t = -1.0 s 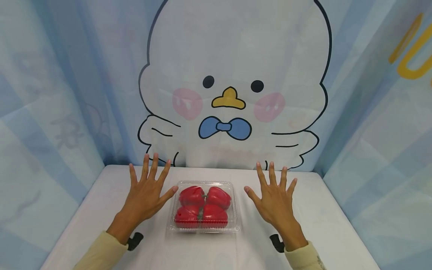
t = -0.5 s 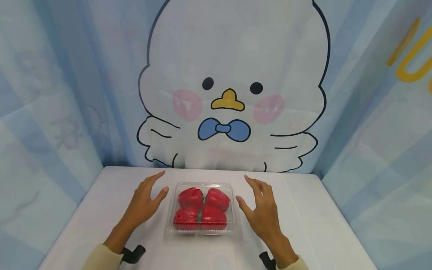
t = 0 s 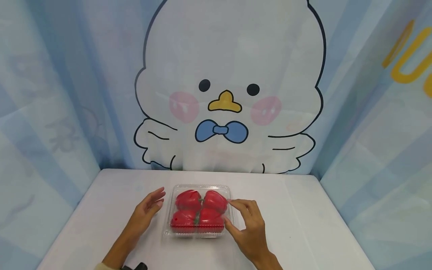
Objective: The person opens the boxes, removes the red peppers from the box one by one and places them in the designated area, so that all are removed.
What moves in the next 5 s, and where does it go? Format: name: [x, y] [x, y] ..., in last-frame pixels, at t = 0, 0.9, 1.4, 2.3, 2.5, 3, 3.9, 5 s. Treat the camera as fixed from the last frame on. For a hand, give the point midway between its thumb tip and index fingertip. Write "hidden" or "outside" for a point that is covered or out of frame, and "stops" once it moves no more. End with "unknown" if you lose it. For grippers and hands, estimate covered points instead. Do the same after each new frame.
left hand: [166, 193] [169, 199] [170, 200] [170, 201] [170, 201] [169, 203] [173, 206] [173, 208]
right hand: [227, 208] [205, 232] [202, 235] [205, 233] [205, 233] [205, 231] [206, 225] [210, 215]

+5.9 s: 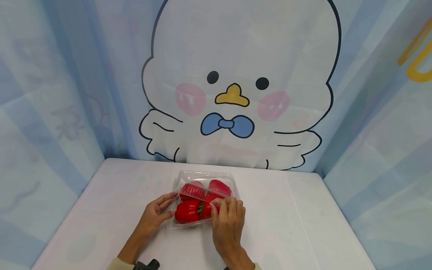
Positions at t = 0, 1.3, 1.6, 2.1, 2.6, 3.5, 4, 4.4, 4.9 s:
clear plastic clamshell box: [205, 199] [205, 198] [205, 196] [205, 195] [206, 192] [207, 188] [207, 185] stops
right hand: [215, 201] [224, 176] [231, 172] [238, 166] [240, 163] [241, 161] [239, 159] [237, 159] [236, 162]

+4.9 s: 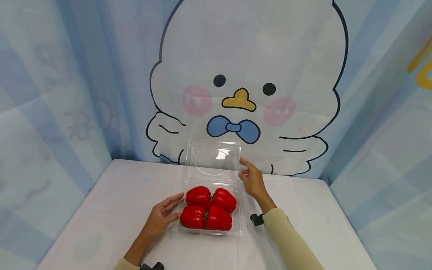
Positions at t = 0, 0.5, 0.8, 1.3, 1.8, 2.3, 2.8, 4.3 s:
right hand: [241, 166] [240, 165] [239, 166] [234, 174] [227, 195] [219, 209] [214, 212] [215, 211]

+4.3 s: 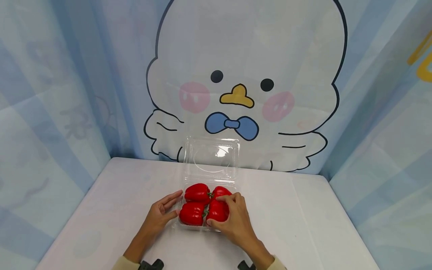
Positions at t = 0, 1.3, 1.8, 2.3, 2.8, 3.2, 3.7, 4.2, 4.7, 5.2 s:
red bell pepper: [219, 211] [235, 201] [245, 193] [253, 192] [257, 193] stops
right hand: [213, 208] [228, 197] [240, 191] [250, 189] [255, 189] [257, 190] [257, 190] [256, 189] [254, 186] [243, 190]

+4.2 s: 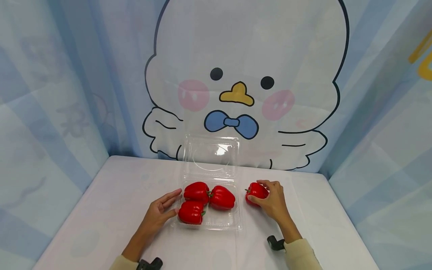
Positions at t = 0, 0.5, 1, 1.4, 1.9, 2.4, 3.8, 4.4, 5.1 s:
red bell pepper: [223, 197] [223, 197] [223, 197] [223, 197] [223, 197] [221, 197] [224, 196] [230, 195] [243, 193]
right hand: [255, 188] [254, 185] [242, 189] [230, 193] [220, 195] [217, 196] [221, 196] [228, 194] [241, 192]

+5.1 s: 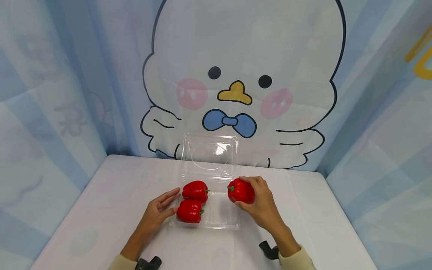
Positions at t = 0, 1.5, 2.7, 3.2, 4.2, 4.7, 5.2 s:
red bell pepper: [241, 191] [263, 206] [263, 215] stops
right hand: [239, 191] [260, 203] [261, 211] [260, 211] [258, 204] [249, 202] [235, 199]

